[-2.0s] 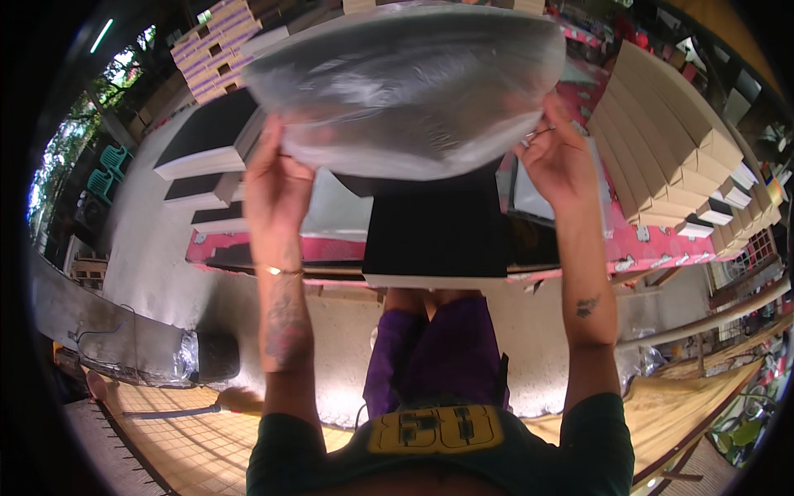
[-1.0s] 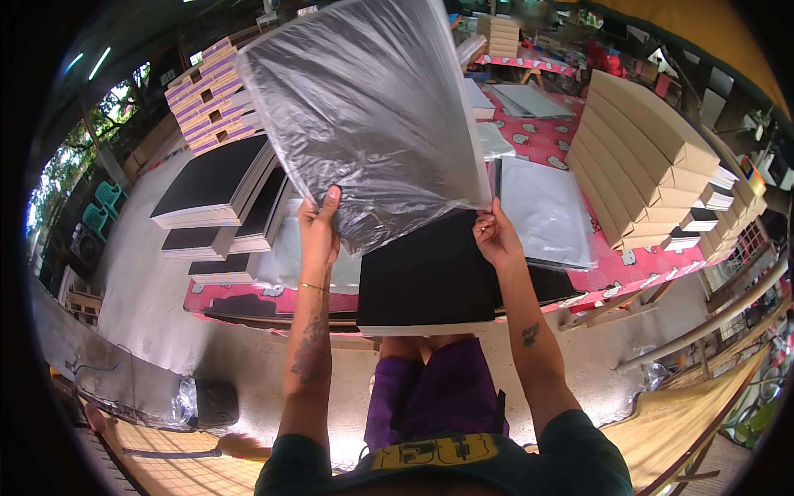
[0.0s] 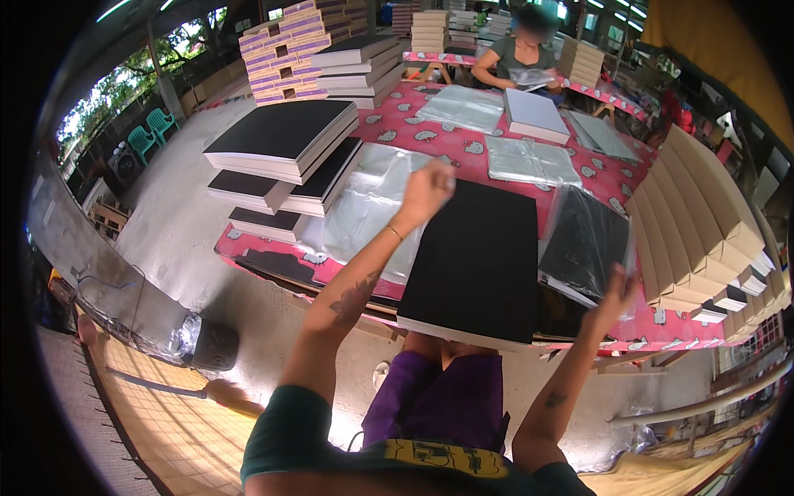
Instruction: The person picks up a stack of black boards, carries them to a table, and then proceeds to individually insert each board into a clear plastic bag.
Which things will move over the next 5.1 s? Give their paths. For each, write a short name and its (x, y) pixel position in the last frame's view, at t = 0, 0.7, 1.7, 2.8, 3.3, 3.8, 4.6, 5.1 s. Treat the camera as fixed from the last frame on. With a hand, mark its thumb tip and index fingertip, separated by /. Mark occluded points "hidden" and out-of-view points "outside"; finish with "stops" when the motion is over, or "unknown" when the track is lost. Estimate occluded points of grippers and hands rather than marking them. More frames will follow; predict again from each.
black and white board: (475, 254) (475, 254) (475, 254) (475, 254) (475, 254) (484, 262) (490, 173) (506, 169)
clear plastic bag: (378, 208) (528, 260) (495, 273) (487, 297) (457, 336) (458, 347) (497, 149) (506, 166)
left hand: (450, 177)/(450, 179) (458, 171)/(461, 176) (492, 249)/(491, 244) (422, 302)/(419, 303) (384, 324)/(403, 317) (387, 328)/(390, 310) (375, 164)/(387, 159) (438, 196)/(440, 185)
right hand: (609, 274)/(620, 274) (606, 240)/(601, 233) (512, 234)/(506, 237) (593, 301)/(574, 295) (547, 356)/(540, 351) (523, 358)/(531, 338) (594, 187)/(586, 174) (539, 219)/(537, 216)

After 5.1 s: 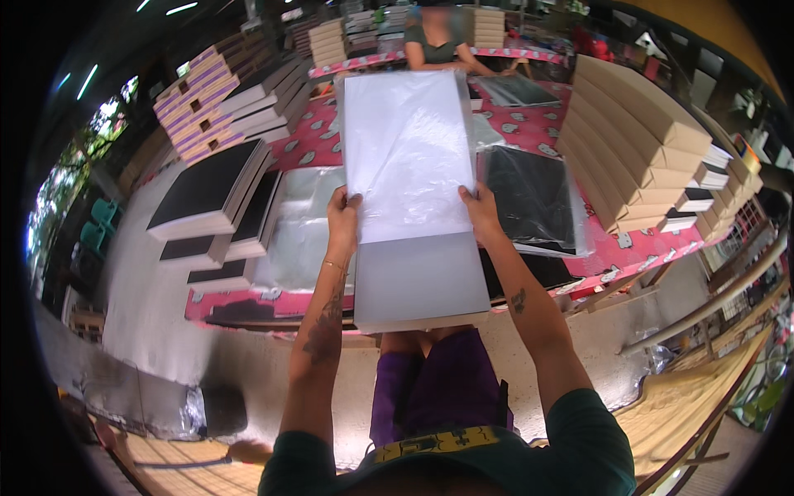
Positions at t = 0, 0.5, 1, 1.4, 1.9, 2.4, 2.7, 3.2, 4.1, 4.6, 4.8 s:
black and white board: (408, 156) (526, 155) (523, 200) (510, 201) stops
clear plastic bag: (408, 154) (527, 155) (523, 200) (510, 201) stops
clear plastic bag: (304, 229) (304, 229) (309, 234) (299, 243) (337, 290) (386, 288) (528, 254) (436, 299) (403, 310) (411, 345) (415, 301)
clear plastic bag: hidden hidden hidden hidden (301, 295) (324, 299) (166, 308) (295, 243) stops
left hand: (355, 204)/(354, 193) (459, 207)/(461, 211) (315, 288)/(312, 281) (313, 284)/(313, 286) (363, 269)/(358, 265) (349, 268)/(346, 270) (176, 290)/(175, 288) (370, 278)/(375, 277) (386, 293)/(385, 293) (365, 336)/(375, 327) (361, 303)/(371, 278)
right hand: (458, 190)/(457, 189) (572, 212)/(566, 214) (576, 238)/(583, 236) (429, 268)/(425, 254) (394, 265)/(387, 257) (445, 257)/(438, 258) (615, 234)/(601, 221) (423, 281)/(421, 267) (424, 303)/(424, 293) (445, 320)/(432, 310) (456, 280)/(449, 274)

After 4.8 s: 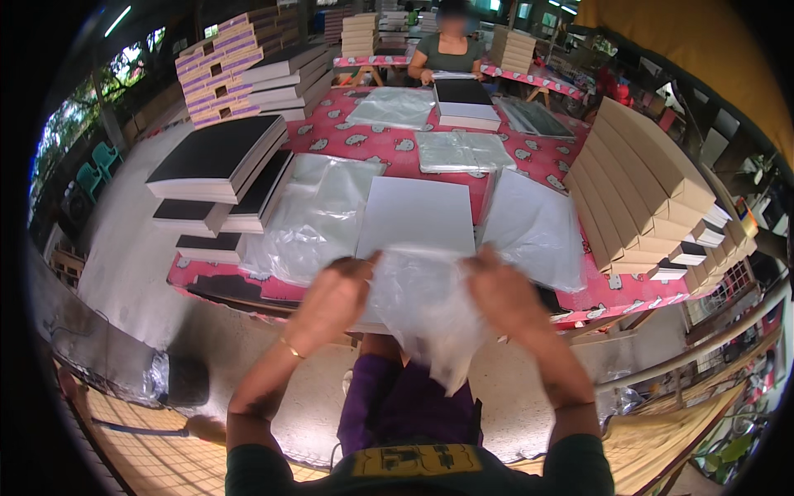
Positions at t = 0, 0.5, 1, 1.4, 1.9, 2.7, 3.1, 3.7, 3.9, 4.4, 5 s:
black and white board: (418, 229) (418, 229) (418, 229) (418, 229) (418, 229) (417, 277) (408, 156) (432, 136) (491, 124) (531, 182) (539, 230)
clear plastic bag: (426, 308) (495, 233) (435, 249) (415, 336) (441, 349) (415, 357) (403, 139) (429, 142) (489, 120) (531, 173) (538, 225)
left hand: (366, 298)/(382, 275) (403, 278)/(427, 265) (341, 284)/(346, 274) (364, 307)/(380, 310) (331, 323)/(339, 319) (322, 338)/(325, 316) (291, 168)/(305, 153) (364, 194)/(366, 189) (365, 193)/(369, 188) (474, 197)/(476, 189) (504, 264)/(497, 257)
right hand: (466, 294)/(460, 286) (557, 242)/(559, 242) (516, 304)/(519, 289) (509, 363)/(496, 362) (535, 349)/(521, 349) (500, 348)/(502, 324) (516, 166)/(503, 154) (496, 186)/(490, 191) (532, 181)/(525, 179) (570, 227)/(571, 223) (550, 293)/(572, 268)

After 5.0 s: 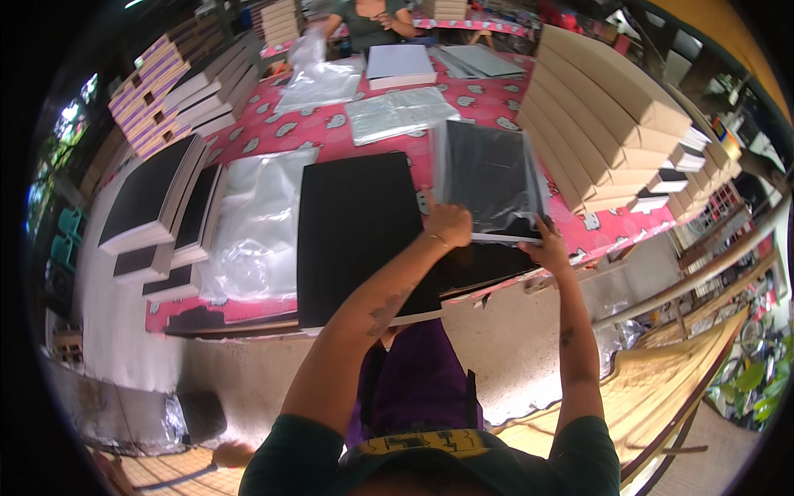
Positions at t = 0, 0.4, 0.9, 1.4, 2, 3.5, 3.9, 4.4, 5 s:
black and white board: (360, 229) (360, 229) (360, 229) (360, 229) (360, 229) (360, 229) (360, 229) (354, 248) (324, 322)
clear plastic bag: (254, 226) (254, 226) (263, 252) (376, 231) (354, 267) (344, 351) (391, 323) (372, 345) (318, 351)
left hand: (457, 226)/(450, 220) (392, 229)/(387, 206) (312, 260)/(311, 236) (336, 230)/(326, 218) (321, 242)/(319, 242) (282, 365)/(291, 360) (292, 375)/(306, 368) (305, 346)/(294, 325) (183, 336)/(189, 305)
right hand: (518, 245)/(536, 214) (549, 244)/(563, 216) (332, 300)/(339, 261) (423, 207)/(420, 207) (412, 247)/(398, 237) (460, 290)/(437, 292) (476, 286)/(455, 288) (446, 332)/(451, 309) (510, 285)/(489, 219)

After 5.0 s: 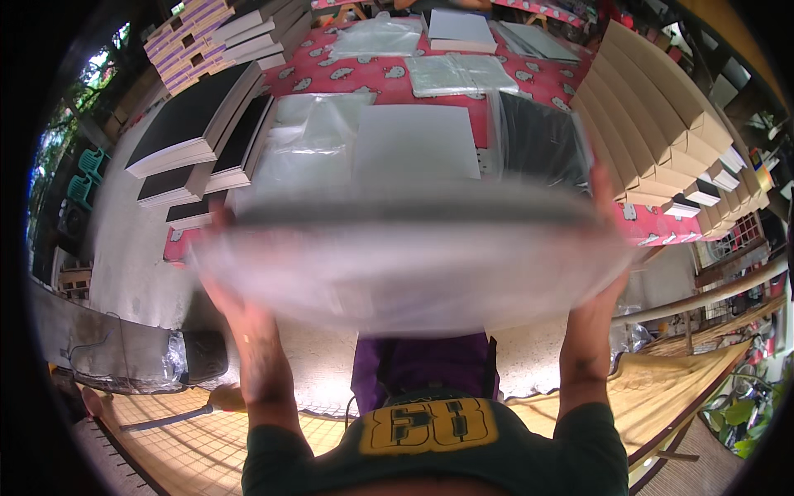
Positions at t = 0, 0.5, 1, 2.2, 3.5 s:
black and white board: (409, 236) (397, 85) (547, 100) (543, 149) (543, 149)
clear plastic bag: (409, 260) (396, 79) (549, 96) (543, 149) (543, 149)
clear plastic bag: (308, 143) (308, 143) (308, 143) (382, 205) (423, 215)
left hand: (224, 243)/(237, 210) (326, 166)/(328, 166) (498, 141)/(501, 144) (391, 197)/(387, 192) (330, 194)/(335, 202)
right hand: (587, 231)/(572, 170) (475, 162)/(471, 162) (595, 177)/(590, 175) (420, 202)/(407, 195) (541, 212)/(523, 199)

